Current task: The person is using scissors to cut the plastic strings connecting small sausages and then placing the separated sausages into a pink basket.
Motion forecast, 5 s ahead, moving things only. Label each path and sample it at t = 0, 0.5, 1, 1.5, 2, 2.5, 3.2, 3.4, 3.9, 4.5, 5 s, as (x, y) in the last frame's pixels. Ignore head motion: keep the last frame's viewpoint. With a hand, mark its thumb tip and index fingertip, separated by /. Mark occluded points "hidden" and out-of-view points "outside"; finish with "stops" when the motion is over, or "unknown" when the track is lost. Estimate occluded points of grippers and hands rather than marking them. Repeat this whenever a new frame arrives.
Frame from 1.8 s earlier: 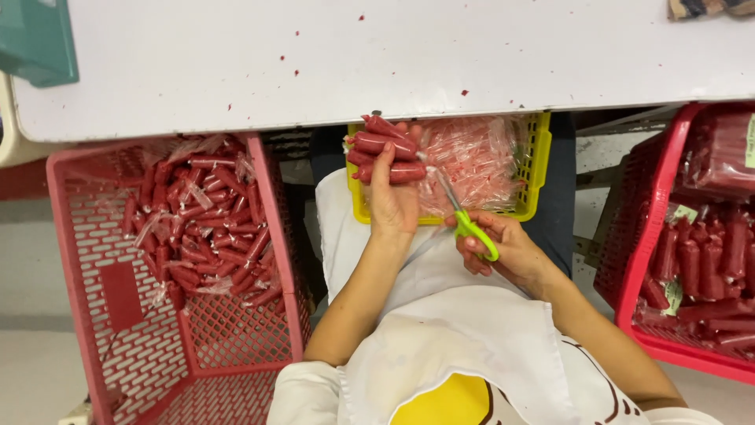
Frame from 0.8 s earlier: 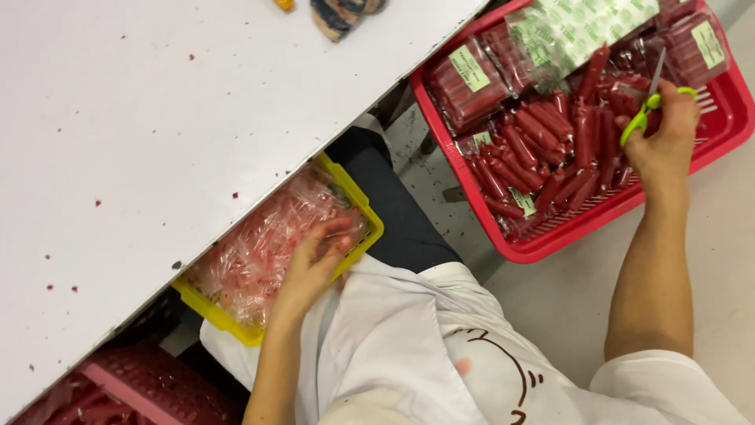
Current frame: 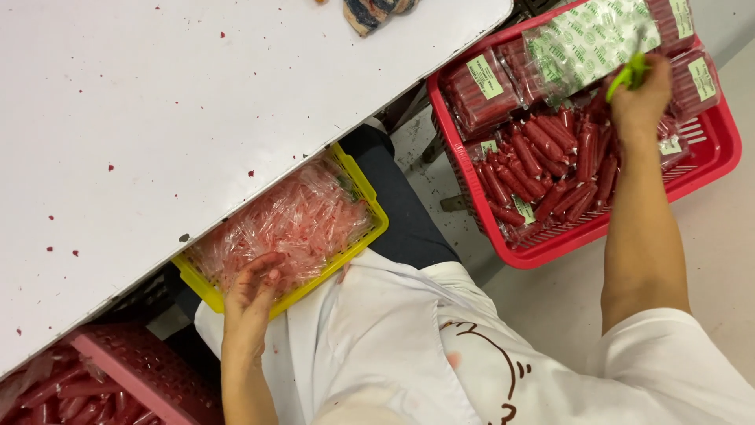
green-handled scissors: (634, 68) (510, 85) (369, 105) (204, 128) (205, 130) (207, 133) (223, 128) (221, 131) (218, 135) (298, 295) (344, 269)
bunch of red sausages: hidden hidden hidden (91, 383) (90, 411) (102, 404) outside outside outside (203, 336) (260, 277)
left hand: (275, 272)/(274, 257) (287, 266)/(277, 253) outside/(116, 418) (113, 372)/(86, 382) (99, 412)/(80, 415) (137, 413)/(129, 407) outside outside outside (246, 336)/(198, 315) (289, 289)/(250, 258)

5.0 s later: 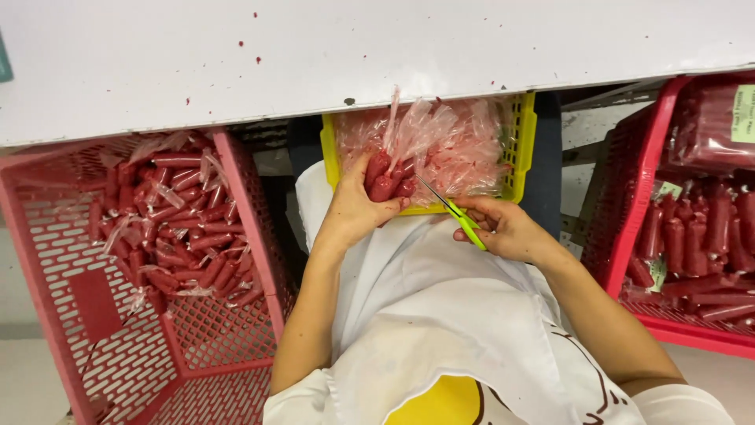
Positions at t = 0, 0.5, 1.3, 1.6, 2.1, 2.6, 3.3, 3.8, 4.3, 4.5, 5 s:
green-handled scissors: (458, 217) (450, 210) (450, 208) (455, 210) (451, 217) (468, 207) (475, 228) (468, 215) (469, 211) (482, 204) outside
bunch of red sausages: (390, 178) (379, 181) (413, 193) (409, 191) (407, 198) (410, 202) (379, 204) (383, 208) (374, 205) (410, 194) outside
left hand: (411, 205)/(389, 155) (401, 208)/(378, 160) (425, 218)/(416, 178) (423, 219)/(413, 179) (420, 222)/(407, 186) (420, 231)/(414, 191) (392, 228)/(381, 186) (394, 233)/(384, 193) (388, 225)/(375, 190) (432, 201)/(421, 174) (718, 307)/outside
right hand: (460, 236)/(450, 204) (455, 229)/(445, 195) (452, 228)/(442, 193) (468, 227)/(457, 196) (463, 238)/(446, 206) (466, 231)/(460, 196) (478, 252)/(468, 219) (469, 241)/(463, 207) (466, 235)/(461, 201) (470, 231)/(478, 183) outside

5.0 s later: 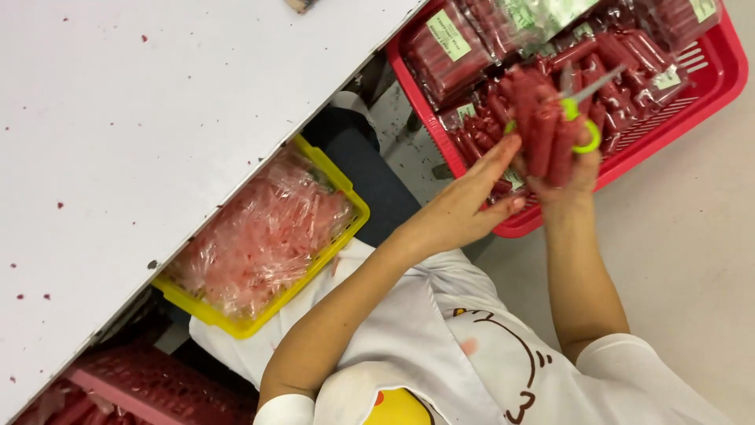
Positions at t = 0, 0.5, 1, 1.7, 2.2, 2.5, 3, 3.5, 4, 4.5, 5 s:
green-handled scissors: (573, 111) (515, 73) (267, 228) (274, 221) (302, 222) (320, 209) (218, 193) (194, 160) (185, 162) (171, 170) (190, 159)
left hand: (516, 201)/(514, 141) (291, 246)/(291, 231) (267, 269)/(257, 252) (282, 261)/(285, 262) (333, 271)/(336, 273) (280, 268)/(268, 260) outside outside outside outside outside
right hand: (570, 121)/(543, 100) (511, 98)/(514, 56) (284, 232)/(251, 221) (291, 226)/(261, 217) (327, 228)/(292, 213) (341, 217)/(300, 199) (245, 204)/(208, 190) (171, 163)/(188, 164) (182, 163)/(148, 157) (163, 178)/(142, 164) (185, 157)/(186, 169)

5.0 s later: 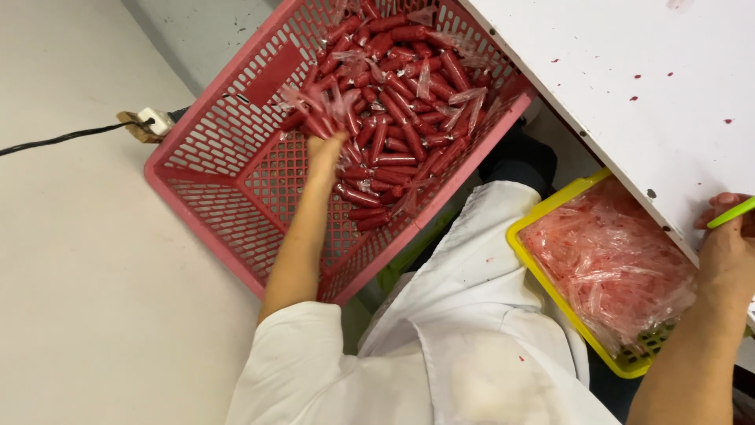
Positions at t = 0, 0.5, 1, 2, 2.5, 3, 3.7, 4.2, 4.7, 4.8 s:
green-handled scissors: (734, 211) (753, 238) (573, 305) (578, 332) (577, 327) (575, 330) (580, 331) (583, 338) (576, 334) (577, 331)
bunch of red sausages: (327, 124) (331, 122) (559, 224) (564, 264) (585, 277) (598, 283) (583, 287) (592, 292) (595, 300) (598, 310)
left hand: (345, 133)/(332, 131) (358, 134)/(327, 122) (583, 253)/(576, 225) (566, 289)/(572, 265) (586, 301)/(598, 279) (600, 308)/(606, 291) (580, 309)/(583, 290) (591, 322)/(598, 300) (599, 329)/(600, 306) (601, 339)/(604, 316)
right hand: (734, 206)/(721, 205) (752, 226)/(740, 223) (555, 323)/(580, 286) (564, 341)/(579, 311) (564, 345)/(584, 316) (562, 349)/(579, 318) (564, 344)/(580, 316) (567, 354)/(585, 321) (561, 347)/(579, 317) (562, 340)/(582, 308)

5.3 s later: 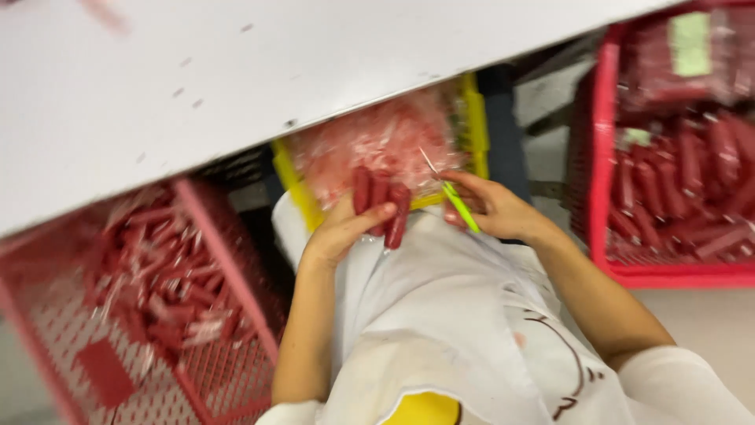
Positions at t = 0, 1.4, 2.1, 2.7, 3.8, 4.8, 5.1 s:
green-handled scissors: (452, 195) (406, 9) (273, 43) (287, 46) (293, 45) (420, 207) (423, 212)
bunch of red sausages: hidden hidden hidden (146, 342) (170, 356) (356, 200) (343, 205)
left hand: (399, 207)/(393, 194) (206, 326)/(210, 319) (153, 322)/(127, 336) (164, 337)/(159, 337) (191, 350)/(170, 363) (377, 223)/(349, 177) (365, 225)/(341, 180)
right hand: (447, 221)/(439, 176) (375, 10)/(382, 19) (269, 56)/(261, 36) (271, 46)/(262, 32) (273, 42)/(290, 55) (425, 230)/(412, 195) (432, 236)/(418, 207)

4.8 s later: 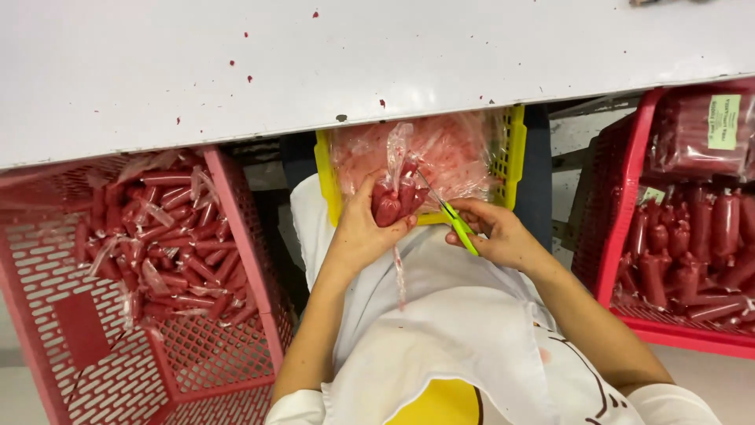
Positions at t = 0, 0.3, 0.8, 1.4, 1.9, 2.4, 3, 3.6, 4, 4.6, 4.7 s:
green-handled scissors: (452, 217) (451, 222) (442, 230) (452, 220) (450, 237) (446, 231) (442, 221) (448, 226) (479, 219) outside outside
bunch of red sausages: (398, 197) (383, 200) (384, 207) (377, 161) (373, 162) (383, 159) (383, 163) (387, 164) (414, 167) outside (751, 302)
left hand: (416, 224)/(394, 173) (404, 224)/(385, 174) (391, 230)/(388, 184) (393, 156)/(381, 150) (387, 150)/(376, 148) (367, 147)/(379, 124) (371, 143)/(382, 127) (382, 150)/(386, 129) (435, 178)/(403, 141) (640, 299)/(676, 243) (601, 275)/(624, 248)
right hand: (453, 241)/(446, 203) (456, 247)/(447, 216) (446, 254)/(432, 219) (460, 237)/(450, 204) (449, 269)/(443, 230) (437, 251)/(436, 214) (435, 244)/(437, 208) (450, 249)/(437, 223) (458, 236)/(474, 193) outside/(754, 249) outside

